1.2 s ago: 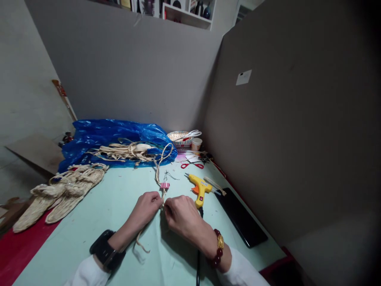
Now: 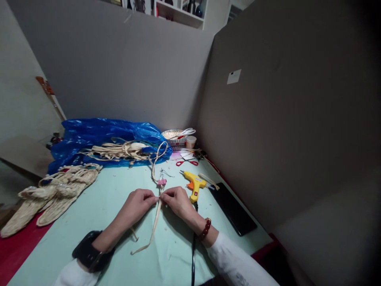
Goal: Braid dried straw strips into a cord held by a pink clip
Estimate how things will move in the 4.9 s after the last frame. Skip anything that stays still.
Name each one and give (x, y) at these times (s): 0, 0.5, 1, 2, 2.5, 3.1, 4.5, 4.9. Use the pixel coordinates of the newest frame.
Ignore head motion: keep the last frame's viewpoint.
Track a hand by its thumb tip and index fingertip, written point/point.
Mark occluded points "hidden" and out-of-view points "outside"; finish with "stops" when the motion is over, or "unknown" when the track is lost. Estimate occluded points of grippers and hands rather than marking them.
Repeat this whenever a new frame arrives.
left hand: (159, 197)/(153, 206) (166, 207)/(164, 217) (163, 195)/(161, 204) (162, 195)/(153, 203) (158, 200)/(153, 208) (158, 226)/(168, 222) (160, 199)/(152, 208) (163, 201)/(154, 207)
right hand: (163, 196)/(163, 204) (160, 198)/(162, 205) (159, 199)/(157, 208) (162, 191)/(162, 197) (161, 199)/(162, 206) (161, 200)/(158, 209) (160, 211)/(159, 219) (162, 192)/(163, 203)

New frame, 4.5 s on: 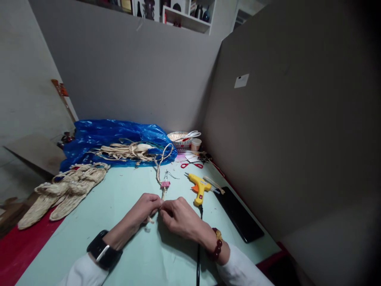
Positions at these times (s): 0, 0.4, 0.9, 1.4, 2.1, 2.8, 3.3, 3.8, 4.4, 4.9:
left hand: (166, 200)/(158, 209) (169, 202)/(159, 208) (168, 204)/(164, 211) (167, 211)/(167, 220) (170, 199)/(167, 205) (163, 204)/(156, 210) (166, 206)/(161, 211) (167, 205)/(162, 211) (167, 214)/(167, 222) (165, 203)/(163, 217)
right hand: (165, 212)/(165, 220) (168, 194)/(168, 204) (166, 201)/(167, 212) (171, 205)/(178, 211) (165, 201)/(163, 209) (172, 207)/(172, 213) (162, 221)/(164, 222) (162, 205)/(165, 213) (168, 203)/(165, 210) (165, 207)/(165, 213)

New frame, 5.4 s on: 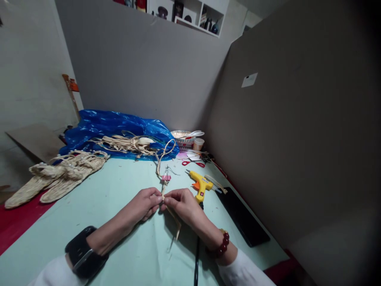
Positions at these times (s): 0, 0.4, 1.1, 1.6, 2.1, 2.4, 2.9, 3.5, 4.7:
left hand: (166, 196)/(164, 203) (161, 201)/(158, 207) (163, 200)/(159, 204) (163, 201)/(158, 209) (165, 216)/(165, 224) (161, 194)/(160, 201) (165, 200)/(161, 206) (164, 199)/(157, 208) (162, 203)/(159, 216)
right hand: (165, 201)/(160, 208) (168, 201)/(171, 211) (161, 195)/(160, 200) (163, 199)/(162, 203) (165, 201)/(167, 212) (163, 199)/(160, 205) (166, 204)/(163, 214) (162, 223)/(159, 222) (166, 201)/(166, 214)

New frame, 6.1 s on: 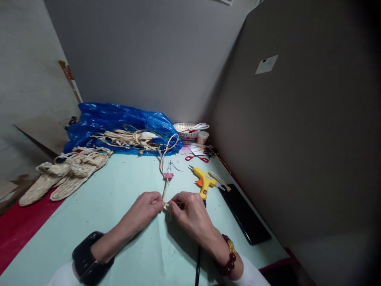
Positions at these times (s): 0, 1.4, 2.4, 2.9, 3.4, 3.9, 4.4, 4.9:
left hand: (165, 202)/(158, 209) (166, 203)/(160, 215) (170, 198)/(167, 203) (167, 205)/(161, 213) (168, 202)/(161, 209) (171, 206)/(168, 207) (166, 210)/(165, 202) (166, 206)/(164, 214)
right hand: (172, 203)/(170, 211) (166, 203)/(167, 206) (169, 201)/(169, 203) (172, 208)/(171, 211) (166, 221)/(162, 221) (163, 207)/(163, 213) (164, 206)/(166, 209) (171, 203)/(171, 208)

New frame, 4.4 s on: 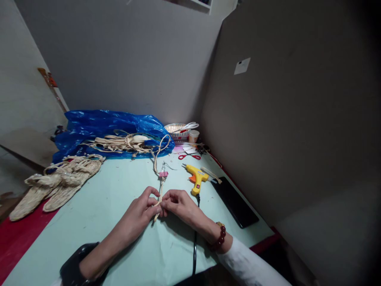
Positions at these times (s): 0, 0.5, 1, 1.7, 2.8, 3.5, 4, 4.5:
left hand: (161, 207)/(161, 199) (161, 203)/(161, 211) (166, 213)/(161, 227) (165, 205)/(161, 213) (164, 204)/(158, 209) (163, 204)/(158, 215) unknown

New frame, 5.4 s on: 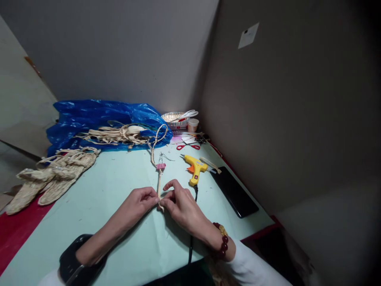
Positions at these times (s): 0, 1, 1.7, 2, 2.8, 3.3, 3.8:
left hand: (162, 198)/(157, 205) (157, 194)/(150, 203) (160, 194)/(156, 203) (162, 197)/(157, 205) (156, 196)/(152, 205) (154, 198)/(149, 206) (148, 196)/(142, 205)
right hand: (165, 201)/(162, 193) (157, 211)/(154, 213) (159, 201)/(159, 206) (163, 201)/(161, 206) (167, 168)/(165, 175) (157, 160)/(157, 163) (164, 163)/(161, 163)

